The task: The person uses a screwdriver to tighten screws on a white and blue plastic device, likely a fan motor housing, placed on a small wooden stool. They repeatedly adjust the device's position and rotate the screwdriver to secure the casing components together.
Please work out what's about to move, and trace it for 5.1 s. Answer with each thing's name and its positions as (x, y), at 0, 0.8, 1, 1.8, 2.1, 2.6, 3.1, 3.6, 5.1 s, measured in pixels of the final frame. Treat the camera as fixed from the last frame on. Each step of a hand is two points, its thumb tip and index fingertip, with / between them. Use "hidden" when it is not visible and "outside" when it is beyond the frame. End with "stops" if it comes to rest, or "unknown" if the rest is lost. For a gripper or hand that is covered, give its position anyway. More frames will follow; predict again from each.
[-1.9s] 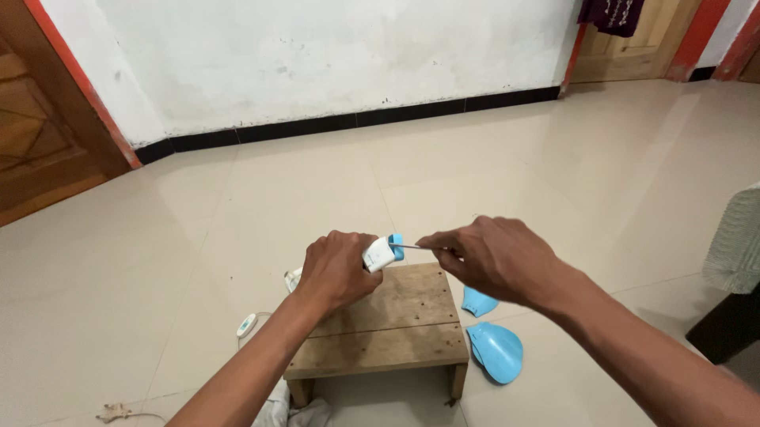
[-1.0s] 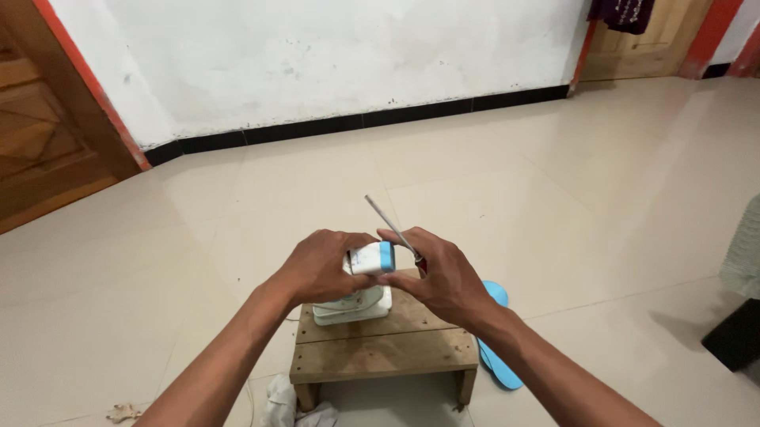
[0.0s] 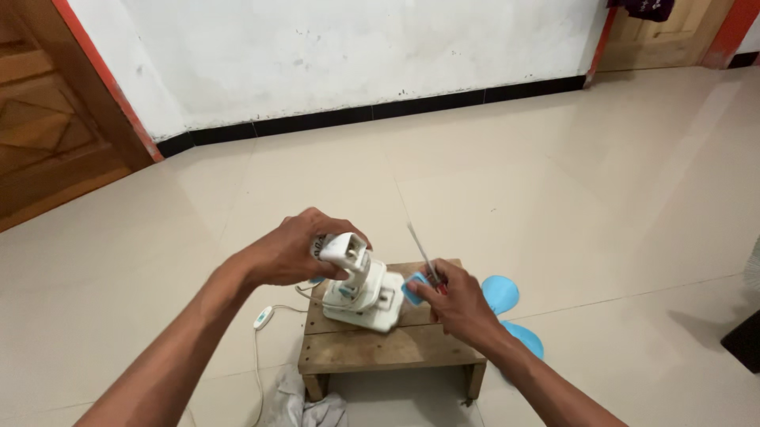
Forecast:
white and blue clip fan body: (355, 275) (346, 278) (348, 278) (351, 280) (339, 276) (318, 245) (324, 245) (328, 245) (343, 251)
red-handled screwdriver: (426, 261) (432, 281) (435, 259) (387, 228) (365, 224) (344, 225) (346, 230) (351, 231) (368, 235)
small blue square cap: (414, 288) (426, 318) (424, 309) stops
left hand: (343, 285)/(365, 245) (319, 279)/(349, 253) (320, 278)/(352, 252) (345, 269)/(354, 246) (324, 260)/(333, 230) (317, 246)/(322, 215) (316, 242)/(324, 213) (317, 239)/(329, 211) (316, 243)/(337, 214)
right hand: (410, 282)/(421, 288) (420, 301)/(430, 293) (416, 275)/(429, 283) (357, 254)/(364, 253) (333, 246)/(340, 244) (307, 252)/(327, 232) (313, 252)/(333, 235) (316, 253)/(337, 233) (338, 259)/(353, 239)

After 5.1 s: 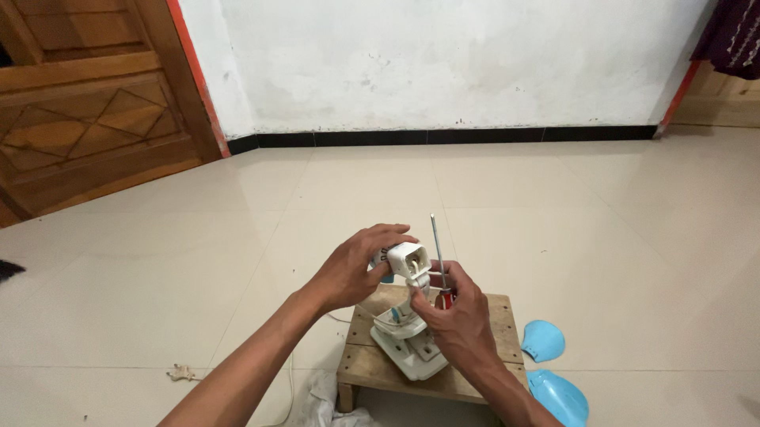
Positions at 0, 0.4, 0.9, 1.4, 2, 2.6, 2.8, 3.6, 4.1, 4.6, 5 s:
white and blue clip fan body: (414, 282) (417, 283) (413, 286) (412, 283) (406, 286) (392, 270) (393, 287) (418, 281) (457, 295) (463, 302) (451, 313)
red-handled screwdriver: (442, 270) (442, 272) (438, 276) (439, 273) (434, 274) (422, 258) (423, 247) (448, 243) (496, 265) (508, 240) (448, 250)
left hand: (387, 269)/(413, 244) (391, 268)/(413, 247) (392, 267)/(410, 249) (389, 266)/(411, 247) (390, 263)/(404, 244) (382, 255)/(392, 228) (379, 247)/(388, 221) (393, 264)/(387, 217) (438, 267)/(430, 221) (445, 270)/(438, 240) (441, 284)/(434, 250)
right hand: (410, 289)/(425, 271) (413, 291)/(426, 273) (406, 291)/(421, 272) (408, 291)/(423, 273) (399, 297)/(416, 281) (384, 274)/(403, 260) (388, 263)/(402, 250) (421, 253)/(430, 240) (471, 274)/(474, 265) (458, 283)/(491, 237) (447, 294)/(450, 258)

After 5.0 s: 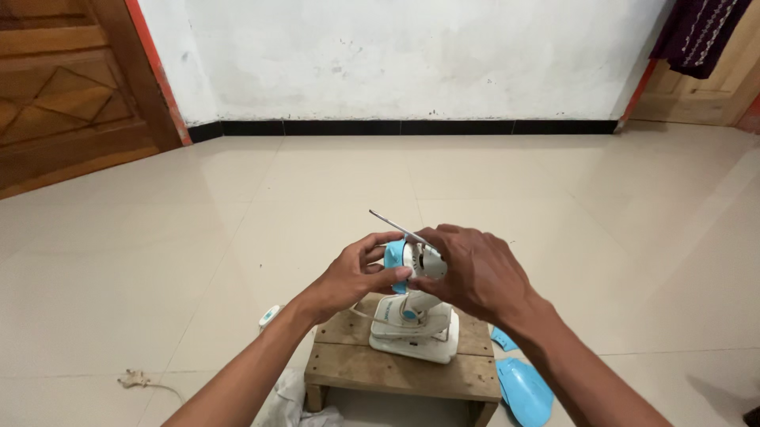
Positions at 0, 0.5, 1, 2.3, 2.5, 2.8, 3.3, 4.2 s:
white and blue clip fan body: (418, 301) (424, 301) (430, 298) (417, 258) (419, 260) (416, 253) stops
red-handled screwdriver: (416, 237) (435, 236) (448, 234) (425, 282) (428, 290) (429, 279) (437, 276) (445, 273)
left hand: (407, 272)/(402, 238) (407, 273)/(405, 234) (407, 264)/(410, 231) (378, 230)/(396, 241) (378, 233)/(398, 247) (369, 225)/(396, 245) (382, 221)/(412, 249) (382, 229)/(409, 255)
right hand: (414, 282)/(417, 246) (424, 283)/(424, 247) (420, 274)/(433, 234) (437, 317)/(428, 274) (447, 312)/(429, 281) (453, 304)/(434, 270) (459, 290)/(440, 275) (464, 281)/(451, 281)

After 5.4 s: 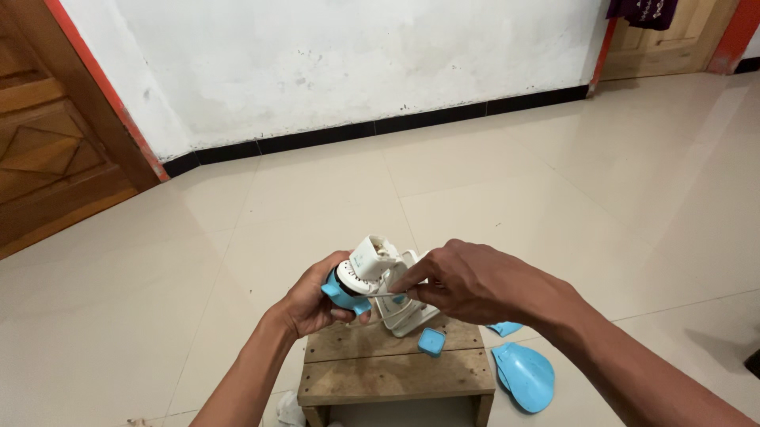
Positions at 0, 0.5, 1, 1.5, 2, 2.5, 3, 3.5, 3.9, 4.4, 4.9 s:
right hand: (405, 297)/(394, 292) (409, 292)/(399, 296) (415, 312)/(397, 273) (419, 300)/(402, 287) (407, 299)/(398, 293) (437, 308)/(402, 286) (427, 298)/(416, 288) (422, 286)/(407, 286) (418, 285)/(402, 286) (429, 307)/(404, 286) (435, 282)/(393, 284)

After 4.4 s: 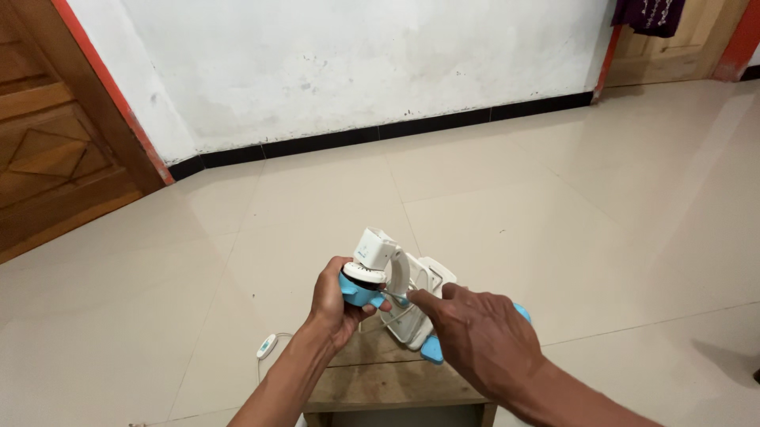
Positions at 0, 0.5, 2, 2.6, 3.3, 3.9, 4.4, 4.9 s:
white and blue clip fan body: (388, 272) (388, 278) (396, 278) (398, 284) (394, 274) (405, 273) (409, 278) (405, 281)
red-handled screwdriver: (404, 302) (402, 294) (416, 302) (413, 307) (409, 305) (413, 295) (423, 305) (413, 306)
left hand: (349, 258)/(380, 268) (354, 257)/(381, 274) (359, 261)/(390, 269) (358, 251)/(389, 277) (342, 264)/(370, 266) (374, 263)/(383, 250) stops
right hand: (439, 311)/(414, 290) (445, 287)/(403, 287) (432, 309)/(428, 306) (429, 307)/(424, 306) (449, 330)/(421, 304) (434, 300)/(425, 297) (444, 304)/(427, 298) (454, 311)/(425, 296)

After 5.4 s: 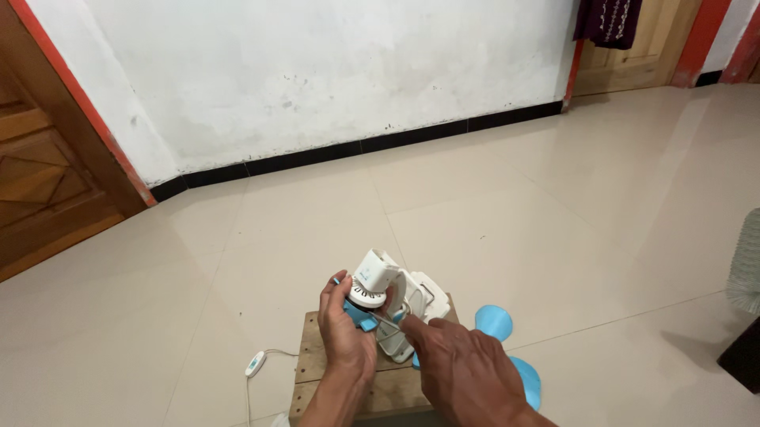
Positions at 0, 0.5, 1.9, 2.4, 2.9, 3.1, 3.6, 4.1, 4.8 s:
white and blue clip fan body: (380, 288) (385, 290) (388, 293) (391, 300) (395, 310) (389, 307) (382, 297) (388, 293) (402, 299)
red-handled screwdriver: (393, 324) (402, 319) (422, 316) (419, 324) (412, 331) (408, 338) (409, 327) (420, 322) (431, 317)
left hand: (344, 281)/(346, 272) (348, 282)/(350, 273) (323, 288)/(351, 290) (344, 297)/(366, 284) (345, 300)/(375, 295) (340, 305)/(370, 293) (341, 308)/(365, 288) (350, 298)/(368, 275) (364, 298)/(373, 274)
right hand: (428, 348)/(407, 315) (415, 325)/(412, 323) (440, 324)/(434, 323) (429, 330)/(430, 327) (439, 329)/(434, 334) (437, 345)/(433, 338) (439, 361)/(429, 327) (454, 342)/(438, 317) (444, 323)/(440, 319)

